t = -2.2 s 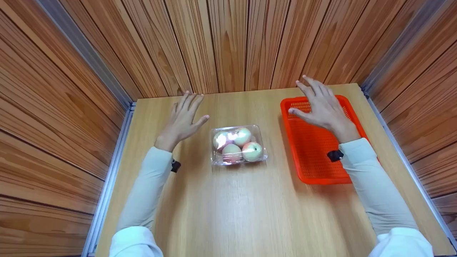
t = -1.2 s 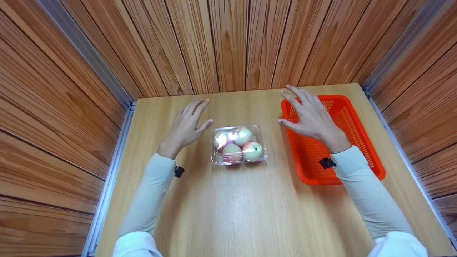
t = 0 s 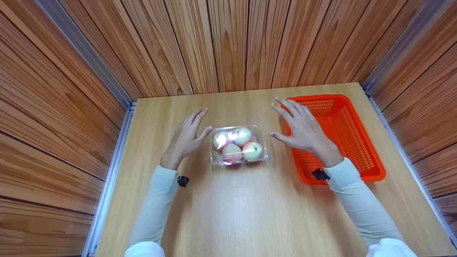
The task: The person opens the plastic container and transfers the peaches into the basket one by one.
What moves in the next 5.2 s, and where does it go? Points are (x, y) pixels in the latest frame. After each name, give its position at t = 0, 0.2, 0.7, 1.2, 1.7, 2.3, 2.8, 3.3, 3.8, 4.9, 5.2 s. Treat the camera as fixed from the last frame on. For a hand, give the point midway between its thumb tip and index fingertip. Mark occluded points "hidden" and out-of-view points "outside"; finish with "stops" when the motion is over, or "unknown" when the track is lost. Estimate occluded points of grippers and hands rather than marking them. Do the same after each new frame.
left hand: (212, 119) (214, 121) (214, 126) (213, 130) (214, 134) (215, 139) (216, 142) (215, 148) (218, 153) (222, 157) (222, 157)
right hand: (275, 120) (272, 122) (266, 127) (259, 133) (252, 139) (249, 144) (247, 148) (244, 151) stops

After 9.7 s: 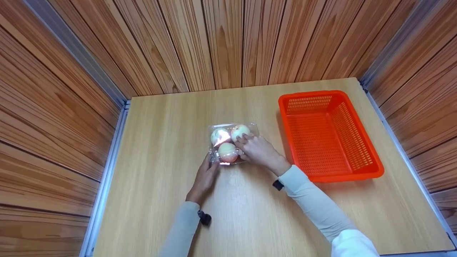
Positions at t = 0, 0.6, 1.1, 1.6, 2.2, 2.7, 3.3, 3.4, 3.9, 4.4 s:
right hand: (240, 148) (240, 148) (248, 130) (244, 127) (244, 118) (244, 109) (243, 103) (244, 102) (246, 103) (243, 111)

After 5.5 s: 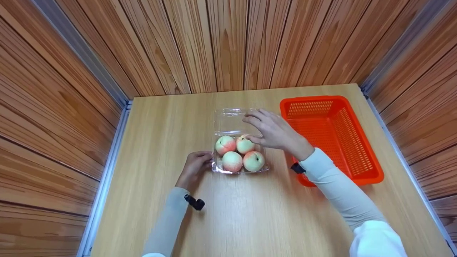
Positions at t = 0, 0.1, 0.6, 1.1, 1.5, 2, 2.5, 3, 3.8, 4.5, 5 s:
right hand: (248, 129) (249, 131) (252, 137) (251, 145) (250, 149) (249, 153) (248, 157) (249, 159) stops

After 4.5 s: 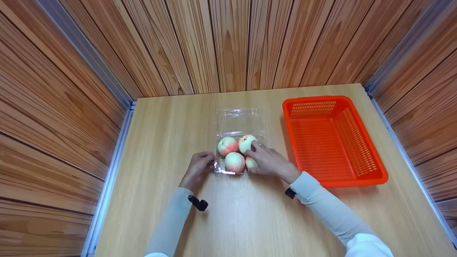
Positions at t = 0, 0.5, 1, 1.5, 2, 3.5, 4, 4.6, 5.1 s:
pale yellow and pink peach: (254, 161) (254, 161) (254, 161) (254, 161) (254, 160) (252, 148) (253, 146) (253, 141) (256, 137)
right hand: (250, 162) (249, 162) (250, 162) (250, 162) (252, 162) (249, 150) (251, 148) (252, 144) (252, 140)

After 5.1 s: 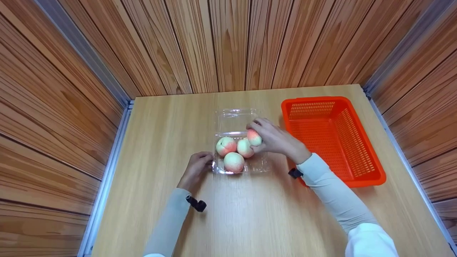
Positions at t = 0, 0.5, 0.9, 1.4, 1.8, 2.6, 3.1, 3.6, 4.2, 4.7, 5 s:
pale yellow and pink peach: (255, 137) (261, 132) (262, 129) (265, 127) (268, 126) (272, 122) (277, 119) (280, 117) (285, 115) (288, 113) (291, 112)
right hand: (251, 140) (258, 135) (260, 132) (262, 130) (266, 128) (270, 124) (274, 120) (278, 119) (283, 116) (286, 116) (289, 115)

